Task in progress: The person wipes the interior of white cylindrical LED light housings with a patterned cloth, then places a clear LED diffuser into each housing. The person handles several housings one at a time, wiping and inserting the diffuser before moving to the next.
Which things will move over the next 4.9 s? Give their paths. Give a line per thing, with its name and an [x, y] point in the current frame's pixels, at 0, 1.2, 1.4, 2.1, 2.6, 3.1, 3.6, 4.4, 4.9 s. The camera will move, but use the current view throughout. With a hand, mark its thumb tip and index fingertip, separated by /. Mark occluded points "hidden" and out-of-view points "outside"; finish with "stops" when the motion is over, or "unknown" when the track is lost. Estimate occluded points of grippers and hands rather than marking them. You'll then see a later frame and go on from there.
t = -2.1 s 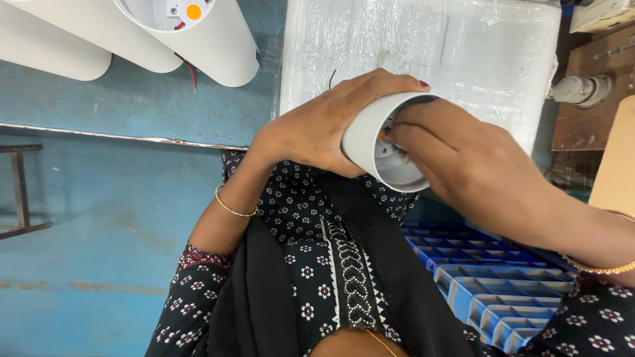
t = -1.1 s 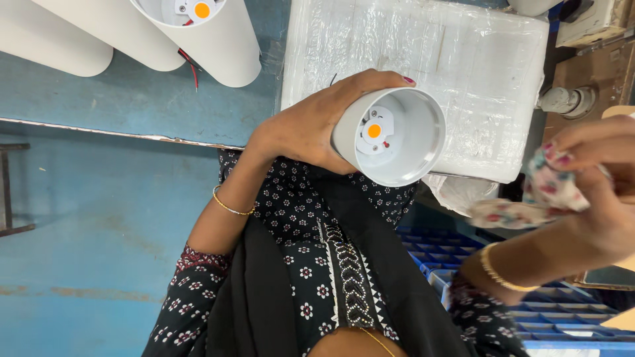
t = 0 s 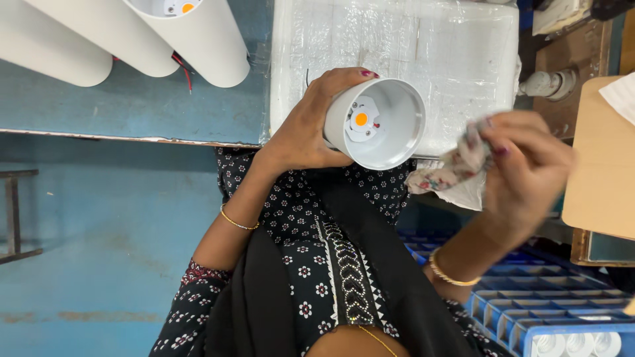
white cylindrical LED housing: [371, 122] [352, 62] [362, 60] [362, 60] [362, 60] [362, 60] [362, 60] [381, 112] [383, 106]
floral patterned cloth: [456, 164] [426, 173] [404, 190] [368, 163] [324, 173] [366, 171] [393, 172] [420, 125] [431, 116]
left hand: [357, 159]/[362, 80] [368, 98]/[305, 46] [342, 148]/[320, 119] [346, 129]/[348, 121] [299, 140]/[318, 128] [350, 143]/[350, 152] [338, 148]/[331, 142] [416, 150]/[412, 73] [418, 135]/[412, 68]
right hand: [469, 137]/[468, 127] [456, 167]/[465, 151] [423, 157]/[419, 150] [391, 149]/[392, 143] [393, 137]/[385, 141] [391, 157]/[385, 162] [471, 163]/[445, 126] [426, 140]/[409, 129] [409, 140]/[404, 126]

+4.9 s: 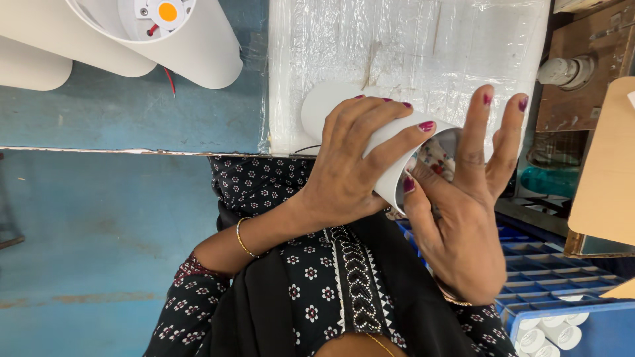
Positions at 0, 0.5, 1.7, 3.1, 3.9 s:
white cylindrical LED housing: [387, 144] [380, 142] [377, 133] [351, 97] [326, 84]
floral patterned cloth: [435, 161] [420, 169] [391, 208] [384, 106] [560, 243]
left hand: [421, 178]/[422, 131] [419, 184]/[415, 137] [405, 172]/[415, 126] [350, 143]/[366, 42] [354, 116]/[302, 45]
right hand: [413, 185]/[408, 165] [413, 185]/[403, 183] [412, 179]/[408, 172] [396, 136]/[366, 101] [534, 132]/[526, 123]

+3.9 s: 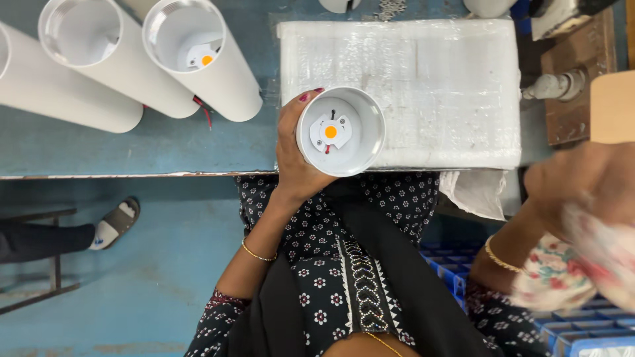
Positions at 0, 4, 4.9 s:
white cylindrical LED housing: [337, 131] [407, 118] [401, 117]
floral patterned cloth: [575, 263] [255, 29] [255, 29]
clear faceted LED diffuser: hidden [633, 87] [408, 102]
left hand: [363, 155]/[313, 99] [411, 167]/[381, 78] [417, 166]/[389, 77]
right hand: [528, 156]/[515, 147] [561, 120]/[598, 68] [425, 143]/[405, 73]

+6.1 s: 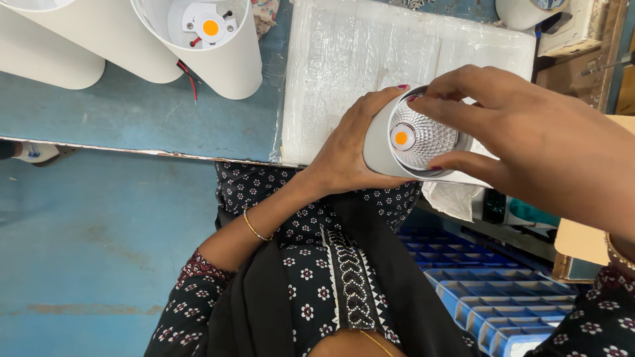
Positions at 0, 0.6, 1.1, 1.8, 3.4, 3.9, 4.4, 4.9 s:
white cylindrical LED housing: [405, 135] [405, 135] [404, 137] [405, 141] [315, 120] [331, 119] [312, 117] [308, 112]
clear faceted LED diffuser: [423, 135] [420, 135] [421, 138] [424, 144] [316, 120] [332, 121] [314, 117] [309, 112]
left hand: [408, 185]/[400, 93] [407, 187]/[401, 93] [406, 187]/[401, 93] [403, 190]/[401, 99] [337, 168]/[331, 124] [352, 169]/[345, 119] [337, 167]/[331, 119] [332, 163]/[325, 122]
right hand: [435, 173]/[416, 103] [441, 166]/[428, 98] [439, 176]/[409, 105] [451, 180]/[416, 120] unknown

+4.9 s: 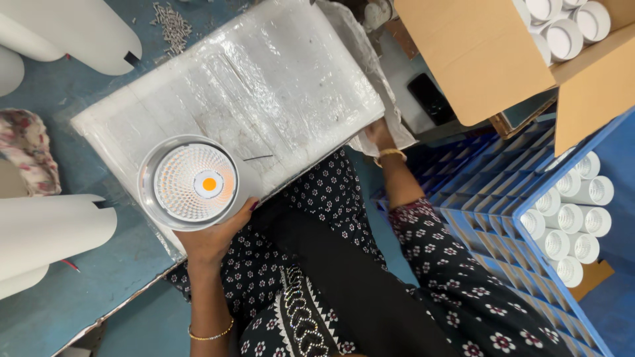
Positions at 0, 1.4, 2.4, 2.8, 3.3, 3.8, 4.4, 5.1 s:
white cylindrical LED housing: [193, 183] [261, 135] [260, 130] [260, 126] [259, 123] [256, 125] stops
clear faceted LED diffuser: [195, 182] [265, 131] [273, 107] [273, 102] [272, 97] [267, 98] [271, 98] [260, 93]
white front trim ring: hidden hidden [257, 115] [258, 104] [265, 97] [259, 100] [268, 96] [258, 98]
left hand: [253, 203]/[217, 177] [300, 168]/[219, 114] [306, 155]/[223, 98] [306, 150]/[222, 93] [307, 148]/[222, 91] [305, 149]/[221, 92] stops

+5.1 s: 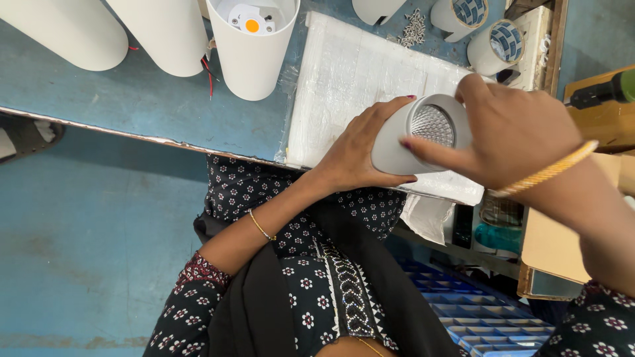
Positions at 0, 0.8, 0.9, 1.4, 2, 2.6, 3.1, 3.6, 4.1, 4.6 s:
white cylindrical LED housing: [402, 139] [403, 141] [400, 141] [390, 135] [378, 141] [365, 143] [355, 135] [373, 99] [359, 84] [364, 85]
clear faceted LED diffuser: [432, 127] [428, 132] [425, 136] [402, 129] [388, 125] [368, 132] [350, 130] [377, 93] [372, 63] [376, 66]
white front trim ring: [440, 131] [439, 132] [433, 132] [405, 126] [390, 121] [370, 129] [352, 126] [379, 92] [375, 57] [379, 62]
left hand: [412, 182]/[410, 100] [409, 182]/[406, 96] [406, 182]/[403, 97] [395, 170]/[385, 86] [381, 89]/[398, 88] [385, 85]/[395, 105] [376, 113]/[374, 120] [380, 48]/[402, 53] [406, 37]/[406, 38] [414, 36]/[405, 50]
right hand: [421, 154]/[465, 100] [431, 182]/[400, 117] [439, 174]/[407, 121] [551, 158]/[524, 160] [424, 127]/[420, 78] [417, 150]/[405, 83] [336, 167]/[397, 96] [426, 99]/[395, 43] [364, 93]/[405, 9] [389, 93]/[415, 10]

